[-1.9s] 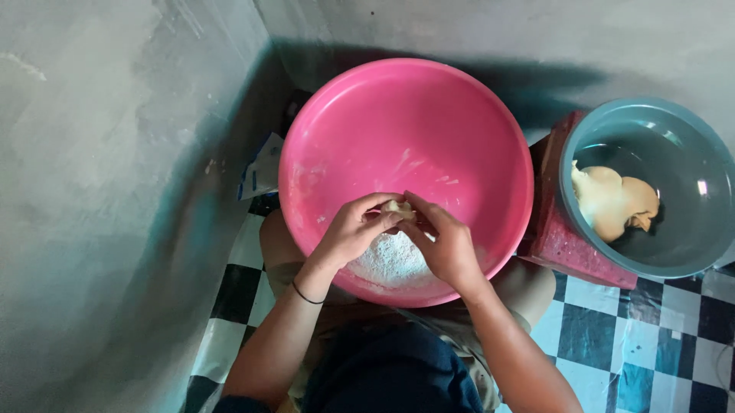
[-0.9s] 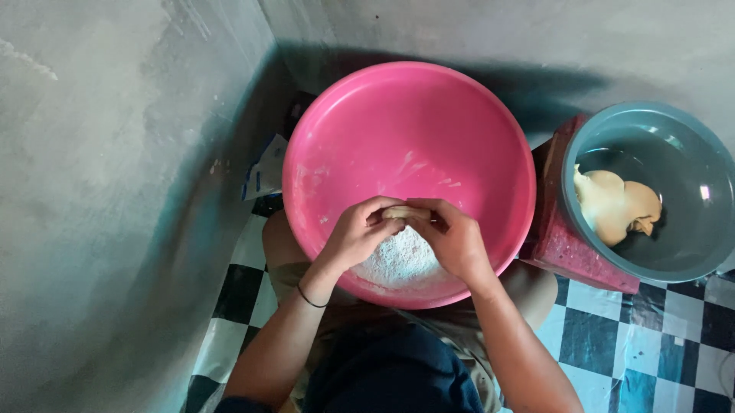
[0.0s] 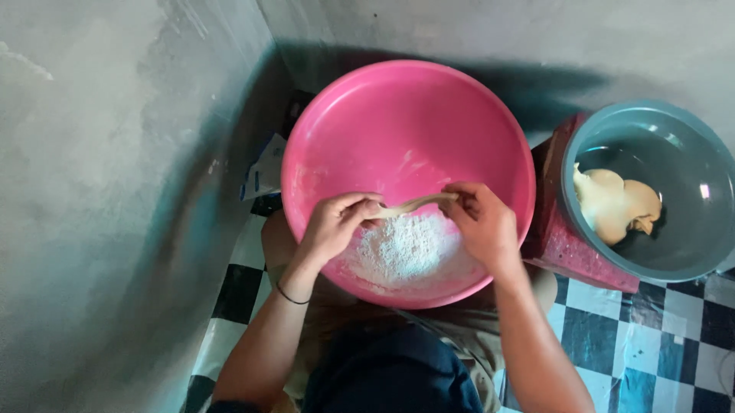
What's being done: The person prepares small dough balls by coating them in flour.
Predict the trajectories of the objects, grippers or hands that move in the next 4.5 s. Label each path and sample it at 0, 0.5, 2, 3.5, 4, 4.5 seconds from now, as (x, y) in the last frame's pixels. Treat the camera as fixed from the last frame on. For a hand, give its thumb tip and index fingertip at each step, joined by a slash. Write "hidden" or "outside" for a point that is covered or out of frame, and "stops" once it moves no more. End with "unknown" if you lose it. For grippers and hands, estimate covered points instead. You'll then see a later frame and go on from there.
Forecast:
small piece of beige dough: (412, 205) (392, 207) (398, 211) (402, 210) (406, 215) (403, 218)
left hand: (369, 201)/(378, 194) (391, 203)/(393, 187) (386, 204)/(395, 192) (409, 217)/(405, 203) (404, 220)/(404, 204) (379, 207)/(381, 193)
right hand: (437, 205)/(442, 190) (394, 223)/(404, 196) (413, 213)/(419, 197) (411, 223)/(415, 205) (417, 224)/(422, 206) (430, 235)/(432, 216)

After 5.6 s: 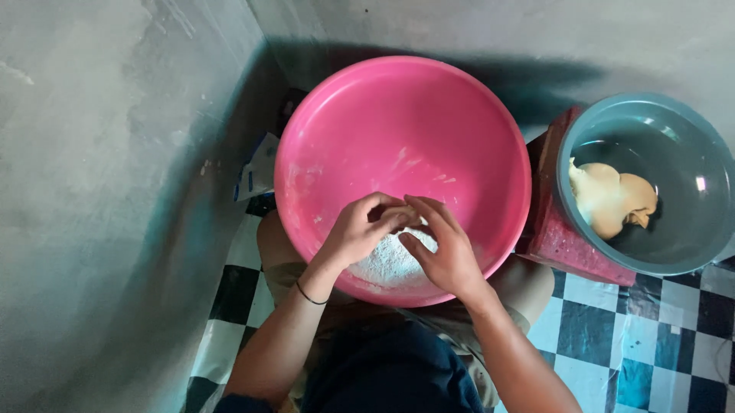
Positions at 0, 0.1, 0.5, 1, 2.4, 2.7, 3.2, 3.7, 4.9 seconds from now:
small piece of beige dough: (397, 215) (399, 216) (407, 214) (409, 212) (413, 212) (408, 214) (394, 223) (401, 217) (397, 223)
left hand: (408, 214)/(406, 204) (406, 215)/(405, 206) (401, 221)/(402, 200) (385, 214)/(389, 200) (405, 218)/(405, 208) (384, 214)/(393, 206) (396, 202)/(404, 207) (410, 217)/(409, 204) (399, 203)/(405, 201)
right hand: (404, 232)/(406, 199) (405, 228)/(408, 202) (417, 222)/(414, 203) (435, 221)/(434, 204) (414, 220)/(415, 203) (426, 221)/(422, 210) (400, 232)/(400, 207) (408, 229)/(411, 205) (402, 231)/(403, 207)

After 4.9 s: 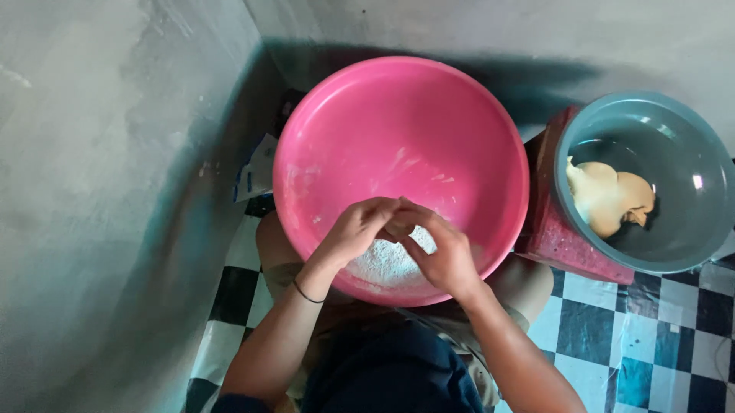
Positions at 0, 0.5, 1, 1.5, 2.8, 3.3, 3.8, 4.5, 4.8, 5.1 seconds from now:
left hand: (398, 204)/(404, 202) (407, 216)/(408, 206) (395, 219)/(396, 207) (391, 206)/(399, 200) (407, 226)/(409, 206) (374, 206)/(380, 195) (406, 204)/(412, 200) (379, 198)/(415, 189) (347, 178)/(394, 159) (372, 161)/(406, 147)
right hand: (401, 232)/(402, 208) (409, 229)/(414, 205) (422, 231)/(422, 215) (424, 216)/(426, 198) (419, 219)/(418, 208) (424, 239)/(427, 223) (427, 219)/(426, 200) (388, 220)/(384, 182) (384, 222)/(385, 187) (392, 234)/(389, 210)

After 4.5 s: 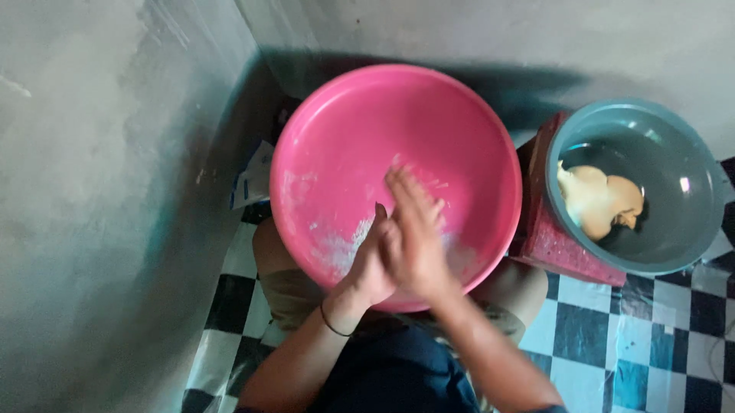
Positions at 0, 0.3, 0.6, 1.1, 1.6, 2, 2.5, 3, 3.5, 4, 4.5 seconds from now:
small piece of beige dough: (390, 221) (389, 224) (387, 227) hidden hidden hidden hidden hidden hidden hidden (413, 153)
left hand: (375, 201)/(411, 192) (344, 182)/(390, 162) (369, 165)/(401, 150) (385, 156)/(377, 131) (382, 151)/(379, 127) (382, 151)/(381, 127) (379, 153)/(380, 130) (377, 151)/(381, 127) (376, 155)/(383, 125) (383, 150)/(382, 129) (383, 146)/(382, 125)
right hand: (384, 222)/(381, 185) (380, 224)/(381, 190) (389, 236)/(385, 213) (462, 163)/(464, 152) (398, 157)/(396, 135) (396, 152)/(398, 129) (395, 163)/(402, 137) (396, 164)/(392, 136) (393, 166)/(390, 142) (406, 170)/(408, 139) (401, 188)/(406, 151)

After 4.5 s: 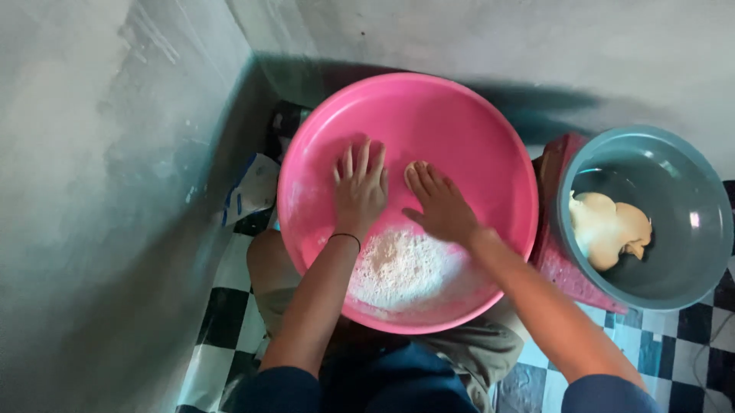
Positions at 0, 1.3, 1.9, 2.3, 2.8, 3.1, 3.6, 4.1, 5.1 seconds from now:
small piece of beige dough: (415, 176) (415, 178) (417, 177) (414, 181) (411, 188) (412, 187) (417, 185) (422, 193) (426, 199)
right hand: (402, 212)/(407, 173) (397, 220)/(409, 179) (394, 217)/(402, 176) (400, 201)/(405, 168) (418, 199)/(404, 174) (409, 201)/(402, 169) (396, 214)/(403, 179) (401, 224)/(403, 190) (427, 201)/(426, 182)

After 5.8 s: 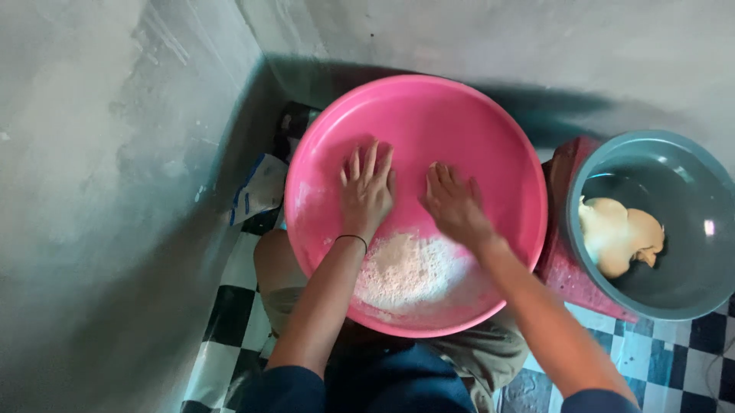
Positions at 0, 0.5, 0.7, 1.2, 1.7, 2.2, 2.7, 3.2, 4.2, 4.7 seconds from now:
small piece of beige dough: (439, 173) (439, 179) (438, 178) (432, 180) (427, 182) (437, 189) (427, 170) (440, 178) hidden hidden
right hand: (422, 197)/(430, 168) (409, 211)/(425, 177) (407, 217)/(420, 179) (410, 198)/(423, 168) (411, 192)/(420, 165) (410, 228)/(423, 192) (421, 189)/(421, 169) (436, 188)/(446, 159) (452, 165)/(453, 154) (420, 165)/(418, 134)

